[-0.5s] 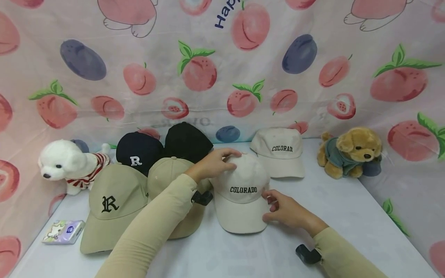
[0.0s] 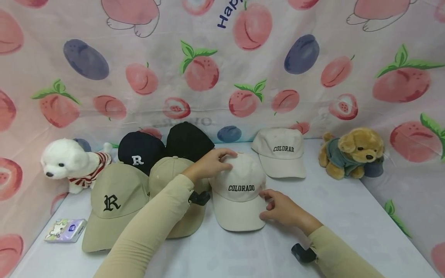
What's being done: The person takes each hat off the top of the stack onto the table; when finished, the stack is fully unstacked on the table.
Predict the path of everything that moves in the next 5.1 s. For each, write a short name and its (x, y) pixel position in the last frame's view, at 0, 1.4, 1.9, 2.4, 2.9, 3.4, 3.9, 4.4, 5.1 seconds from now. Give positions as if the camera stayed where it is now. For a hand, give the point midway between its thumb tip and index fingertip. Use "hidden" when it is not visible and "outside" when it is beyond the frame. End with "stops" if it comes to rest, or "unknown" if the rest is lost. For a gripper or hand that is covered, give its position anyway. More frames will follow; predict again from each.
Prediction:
white COLORADO cap: (280, 152) (280, 152) (280, 152) (280, 152) (280, 152) (280, 152) (276, 152) (265, 153) (254, 153)
left hand: (236, 161) (224, 162) stops
right hand: (260, 205) (254, 203) (263, 195) (284, 179) (294, 172) (294, 167) (289, 167) (279, 169) (271, 167)

